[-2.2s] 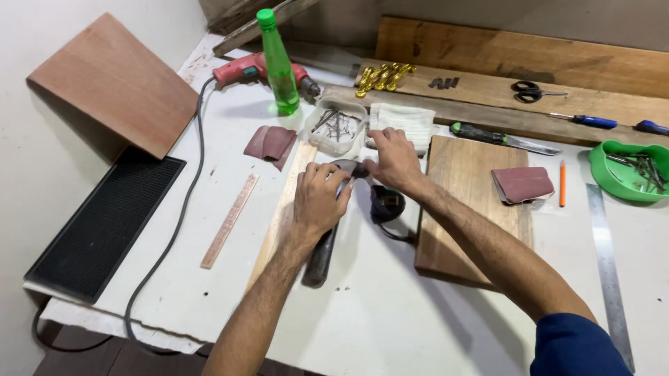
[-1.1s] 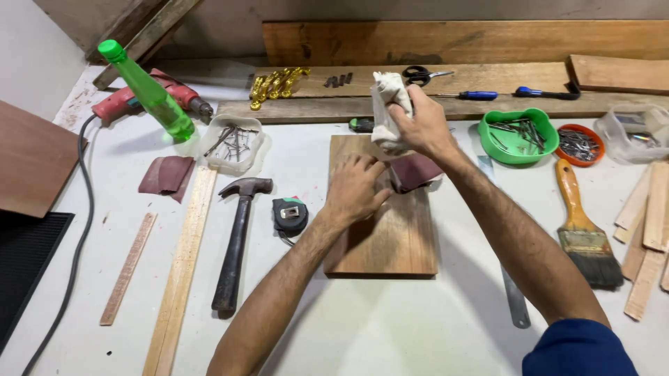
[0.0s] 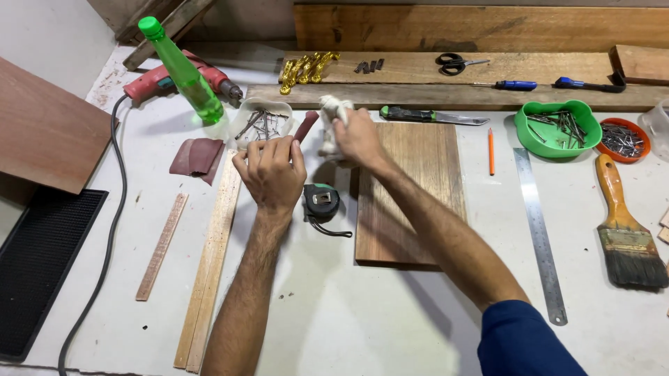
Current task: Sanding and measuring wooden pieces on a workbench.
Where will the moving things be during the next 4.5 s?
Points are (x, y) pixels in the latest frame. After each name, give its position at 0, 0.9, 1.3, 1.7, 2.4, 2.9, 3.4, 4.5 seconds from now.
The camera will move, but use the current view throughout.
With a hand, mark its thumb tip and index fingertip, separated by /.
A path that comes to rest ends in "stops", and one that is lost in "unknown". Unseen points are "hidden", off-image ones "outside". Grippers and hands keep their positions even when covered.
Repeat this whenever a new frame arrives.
white cloth: (333, 123) (319, 132) (414, 109) (416, 118) (330, 92) (303, 113) (323, 132) (323, 134)
folded maroon sandpaper: (305, 126) (276, 144) (352, 138) (376, 153) (340, 157) (262, 133) (295, 122) (344, 128)
left hand: (295, 144)/(290, 139) (270, 160)/(264, 156) (341, 150)/(335, 151) (389, 172)/(379, 168) (348, 174)/(326, 151) (276, 137)/(253, 130) (307, 141)/(295, 129) (566, 191)/(569, 174)
right hand: (335, 122)/(337, 119) (322, 134)/(325, 129) (416, 109)/(416, 101) (420, 118)/(420, 107) (338, 109)/(339, 90) (306, 145)/(304, 128) (317, 143)/(311, 121) (624, 200)/(637, 170)

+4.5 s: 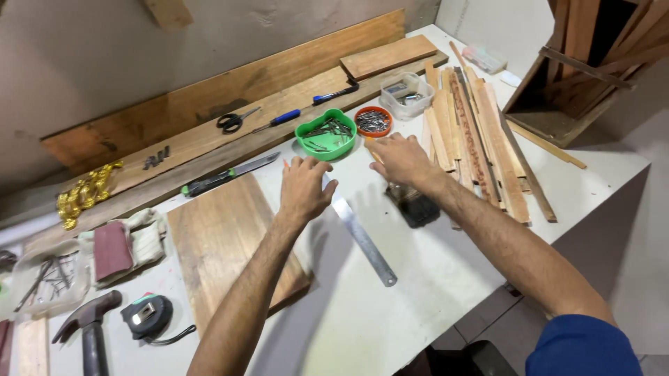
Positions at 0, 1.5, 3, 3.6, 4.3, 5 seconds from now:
thin pale wooden strip: hidden hidden (494, 149) (463, 109) (297, 187) (210, 244)
pile of wooden strips: (479, 141) (479, 133) (470, 140) (442, 145) stops
left hand: (334, 184)/(328, 171) (463, 141)/(457, 133) (489, 153)/(490, 140) (445, 128)/(450, 110) (290, 200)/(284, 190) (218, 275)/(197, 268)
right hand: (372, 167)/(366, 144) (487, 123)/(495, 116) (489, 122)/(493, 118) (462, 117)/(462, 107) (302, 187)/(297, 178) (217, 255)/(209, 249)

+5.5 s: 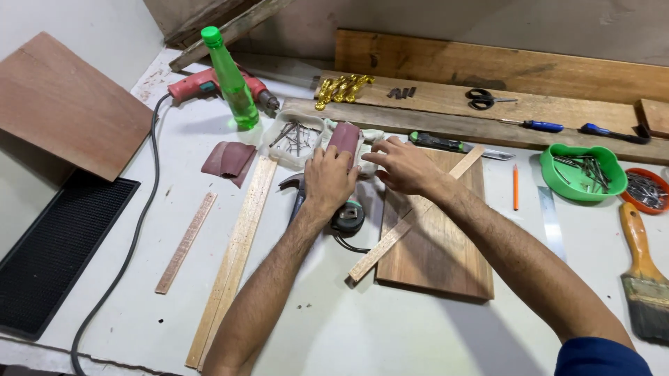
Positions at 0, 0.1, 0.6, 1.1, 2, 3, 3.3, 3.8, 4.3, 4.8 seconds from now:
folded maroon sandpaper: (344, 140) (344, 139) (342, 147) (388, 161) (458, 173) (472, 156) (475, 149) (472, 146) (469, 145) (450, 174)
thin pale wooden strip: (416, 213) (416, 213) (416, 213) (416, 213) (449, 197) (451, 189) (452, 186) (449, 184) stops
left hand: (360, 170)/(348, 161) (347, 162)/(336, 153) (335, 166)/(328, 151) (413, 173)/(402, 145) (460, 192)/(466, 163) (460, 196)/(466, 174) (459, 195)/(465, 171) stops
right hand: (377, 176)/(363, 157) (368, 168)/(348, 150) (352, 173)/(341, 154) (410, 182)/(405, 162) (473, 176)/(471, 167) (480, 162)/(481, 157) (483, 154)/(484, 148) (482, 149)/(483, 143) (479, 149)/(479, 144) (467, 178)/(466, 168)

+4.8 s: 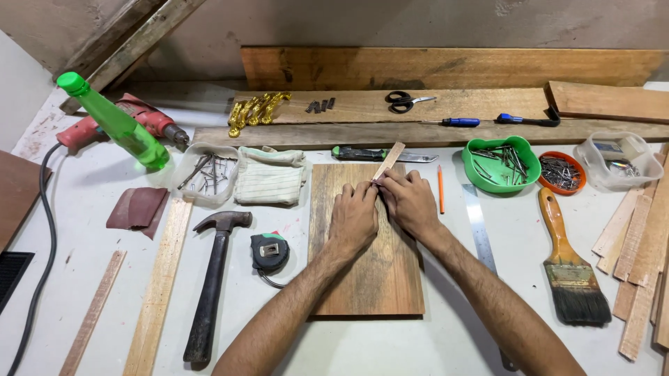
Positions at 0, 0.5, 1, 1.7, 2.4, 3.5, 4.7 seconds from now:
folded maroon sandpaper: (378, 184) (395, 155) (392, 153) (415, 164) (381, 200) (406, 171) (380, 192)
thin pale wooden strip: (363, 198) (364, 200) (364, 200) (359, 209) (333, 236) (332, 238) (343, 233)
left hand: (374, 208)/(375, 188) (374, 209)/(377, 187) (373, 210)/(377, 184) (366, 200)/(368, 193) (350, 227)/(351, 220) (352, 228)/(352, 217) (356, 229)/(355, 219)
right hand: (383, 192)/(380, 181) (394, 163)/(394, 158) (393, 161)/(392, 155) (411, 166)/(410, 159) (382, 209)/(380, 193) (406, 177)/(403, 166) (385, 198)/(383, 188)

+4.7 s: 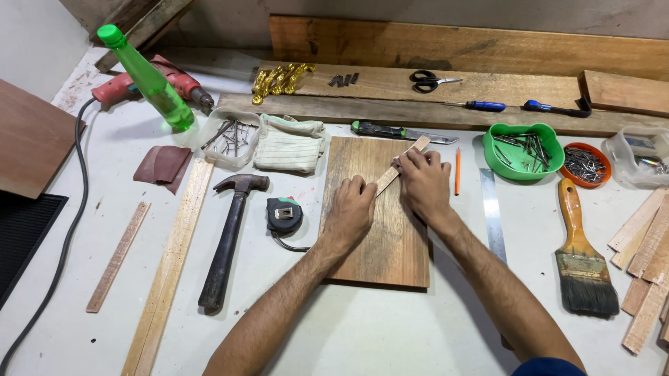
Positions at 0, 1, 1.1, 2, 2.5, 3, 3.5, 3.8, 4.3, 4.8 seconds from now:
folded maroon sandpaper: (399, 164) (415, 148) (395, 169) (420, 144) (412, 198) (410, 216) (412, 222) (408, 221) (389, 174) (412, 162)
thin pale wooden strip: (361, 198) (364, 201) (364, 201) (366, 200) (344, 190) (356, 194) (384, 174) (394, 193) (392, 188) (389, 189)
left hand: (374, 197)/(374, 187) (380, 201)/(376, 193) (380, 202)/(376, 193) (380, 200)/(386, 184) (387, 206)/(388, 189) (381, 214)/(383, 203) (394, 189)/(392, 187) (379, 197)/(387, 194) (405, 234)/(385, 168) (407, 209)/(384, 175)
right hand: (403, 170)/(403, 161) (411, 158)/(413, 152) (403, 174)/(405, 164) (420, 147)/(421, 144) (417, 201)/(411, 190) (410, 225)/(409, 210) (413, 233)/(412, 218) (408, 233)/(407, 219) (390, 180)/(388, 169) (410, 167)/(407, 159)

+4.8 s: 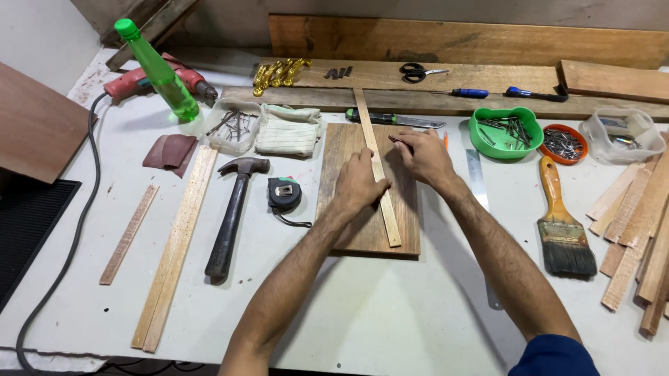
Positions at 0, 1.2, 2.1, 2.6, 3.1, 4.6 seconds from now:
folded maroon sandpaper: (397, 141) (375, 138) (377, 104) (376, 99) (377, 89) (373, 143)
thin pale wooden strip: (377, 167) (372, 188) (367, 190) (368, 180) (369, 172) (339, 178)
left hand: (394, 184)/(372, 155) (367, 210)/(363, 143) (359, 209)/(373, 141) (364, 136)/(373, 123) (363, 140)/(371, 116) (358, 160)/(339, 151)
right hand: (395, 145)/(393, 138) (376, 142)/(376, 136) (374, 115)/(374, 109) (381, 116)/(375, 103) (376, 100)/(374, 97) (368, 153)/(369, 135)

